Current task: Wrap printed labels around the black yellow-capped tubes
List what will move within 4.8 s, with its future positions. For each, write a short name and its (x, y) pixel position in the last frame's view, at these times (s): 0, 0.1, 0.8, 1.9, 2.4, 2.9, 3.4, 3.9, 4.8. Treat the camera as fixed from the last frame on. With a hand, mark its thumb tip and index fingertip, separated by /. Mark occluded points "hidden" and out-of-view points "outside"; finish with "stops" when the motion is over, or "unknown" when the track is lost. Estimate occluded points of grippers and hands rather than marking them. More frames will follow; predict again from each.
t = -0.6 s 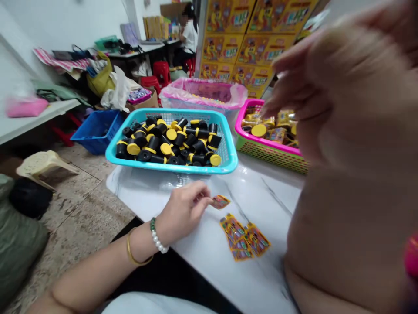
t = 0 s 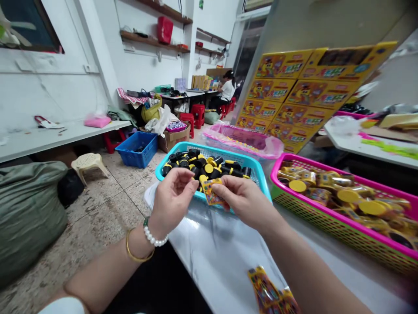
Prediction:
printed orange label sleeve: (214, 192) (208, 191) (201, 191) (221, 154) (223, 156) (224, 158) (224, 160) (219, 164) (234, 169)
black yellow-capped tube: hidden hidden hidden hidden (239, 157) (238, 158) (237, 161) (234, 166) (236, 170)
left hand: (201, 181)/(195, 179) (197, 184)/(196, 193) (195, 188)/(185, 189) (223, 153)/(215, 155) (225, 153)/(219, 156) (227, 153)/(221, 159) (225, 153)/(219, 160) (236, 165)/(230, 163) (235, 157)/(231, 168)
right hand: (207, 185)/(220, 200) (207, 180)/(218, 201) (203, 186)/(211, 204) (208, 189)/(204, 180) (245, 159)/(241, 151) (242, 163)/(239, 147) (237, 163)/(235, 156) (237, 173)/(232, 156) (237, 171)/(232, 159)

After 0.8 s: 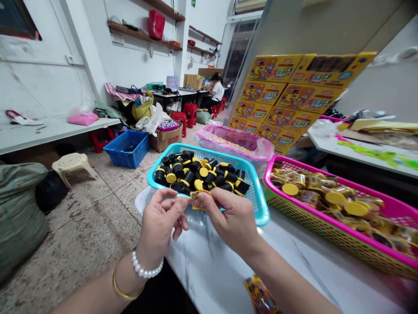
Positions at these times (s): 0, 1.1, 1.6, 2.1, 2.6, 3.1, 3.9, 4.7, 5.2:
printed orange label sleeve: (198, 200) (218, 160) (220, 160) (221, 164) (221, 165) (215, 170) (232, 176) hidden hidden
black yellow-capped tube: hidden hidden (236, 162) (235, 163) (234, 167) (232, 172) (234, 177) hidden hidden
left hand: (191, 198)/(180, 197) (220, 158)/(211, 160) (222, 158)/(215, 161) (224, 158)/(218, 164) (223, 158)/(215, 165) (234, 171)/(226, 168) (234, 164)/(228, 174) (258, 249)/(256, 246) (254, 286)/(249, 275)
right hand: (200, 195)/(208, 214) (204, 195)/(199, 185) (243, 165)/(238, 156) (240, 169)/(236, 152) (235, 170)/(232, 162) (234, 179)/(230, 162) (235, 178)/(229, 165) (325, 165)/(338, 157) (243, 179)/(243, 179)

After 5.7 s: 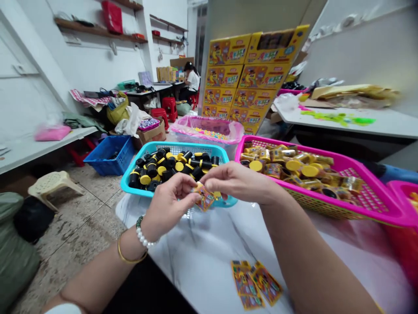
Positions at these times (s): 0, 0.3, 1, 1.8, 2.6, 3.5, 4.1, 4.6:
printed orange label sleeve: (204, 197) (194, 170) (183, 170) (191, 170) (185, 160) (186, 163) stops
left hand: (201, 197)/(197, 191) (181, 171)/(177, 175) (186, 169)/(185, 171) (194, 165)/(189, 168) (185, 158)/(183, 160) (181, 160)/(183, 160) (181, 159)/(183, 160) (180, 160)/(179, 161)
right hand: (199, 183)/(202, 193) (194, 164)/(204, 180) (189, 168)/(191, 182) (198, 187)/(202, 185) (197, 161)/(197, 156) (196, 159)/(206, 159) (194, 157)/(203, 160) (195, 168)/(202, 163)

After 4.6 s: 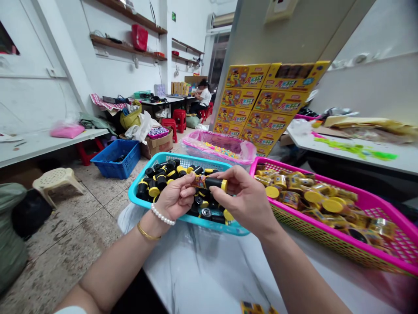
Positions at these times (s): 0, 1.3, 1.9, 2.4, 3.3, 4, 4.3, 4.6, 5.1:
printed orange label sleeve: (201, 181) (201, 185) (219, 183) (224, 182) (218, 181) (222, 179) (217, 177) (220, 188) (211, 182)
black yellow-capped tube: (216, 184) (214, 187) (242, 176) (241, 175) (233, 179) (239, 179) (236, 183) (225, 189) (215, 183)
left hand: (192, 175)/(193, 177) (200, 179)/(195, 181) (212, 179)/(212, 183) (218, 179)/(217, 178) (213, 179)/(214, 178) (219, 175)/(213, 168) (229, 187)/(224, 178) (235, 191)/(231, 181) (223, 177)/(223, 181)
right hand: (211, 188)/(218, 183) (209, 182)/(221, 184) (243, 168)/(248, 175) (242, 168)/(244, 173) (228, 175)/(238, 178) (229, 183)/(238, 176) (236, 192)/(233, 176) (233, 193)/(228, 181) (225, 187)/(221, 181)

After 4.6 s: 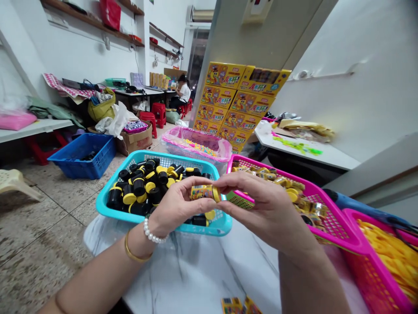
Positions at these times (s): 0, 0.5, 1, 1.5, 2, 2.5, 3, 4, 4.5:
printed orange label sleeve: (202, 193) (193, 187) (196, 184) (205, 193) (197, 194) (197, 193) (196, 193) hidden hidden
black yellow-capped tube: (207, 194) (197, 187) (200, 185) (207, 193) (199, 194) (197, 194) (196, 194) hidden hidden
printed orange label sleeve: hidden hidden hidden hidden hidden hidden hidden outside (222, 216)
left hand: (217, 197)/(212, 184) (205, 181)/(204, 184) (207, 184)/(203, 182) (205, 180)/(202, 191) (200, 175)/(201, 194) (199, 176)/(196, 199) (200, 175)/(190, 206) (251, 308)/(251, 309) (219, 207)/(216, 184)
right hand: (215, 198)/(211, 186) (207, 191)/(203, 185) (206, 191)/(208, 183) (211, 194)/(205, 182) (206, 195)/(206, 188) (203, 195)/(204, 193) (197, 198)/(195, 195) (249, 166)/(252, 172) (212, 198)/(211, 207)

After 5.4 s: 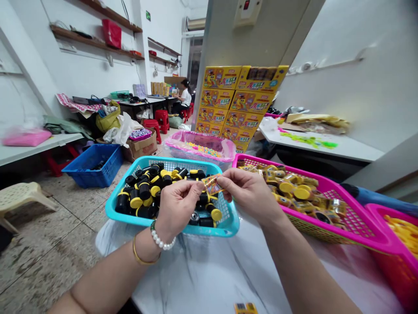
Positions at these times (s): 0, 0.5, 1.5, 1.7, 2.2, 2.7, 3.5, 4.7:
printed orange label sleeve: (213, 185) (199, 178) (199, 179) (200, 183) (203, 184) (204, 183) (202, 187) (199, 180)
left hand: (207, 182)/(205, 193) (203, 179)/(197, 184) (194, 178)/(194, 180) (195, 179)/(196, 181) (202, 179)/(196, 185) (200, 178)/(194, 183) (198, 173)/(199, 172) (198, 179)/(191, 178)
right hand: (213, 177)/(219, 188) (206, 183)/(206, 192) (220, 183)/(217, 175) (216, 186)/(217, 179) (218, 188)/(216, 179) (217, 185)/(222, 175) (216, 187)/(219, 175) (211, 185)/(213, 174)

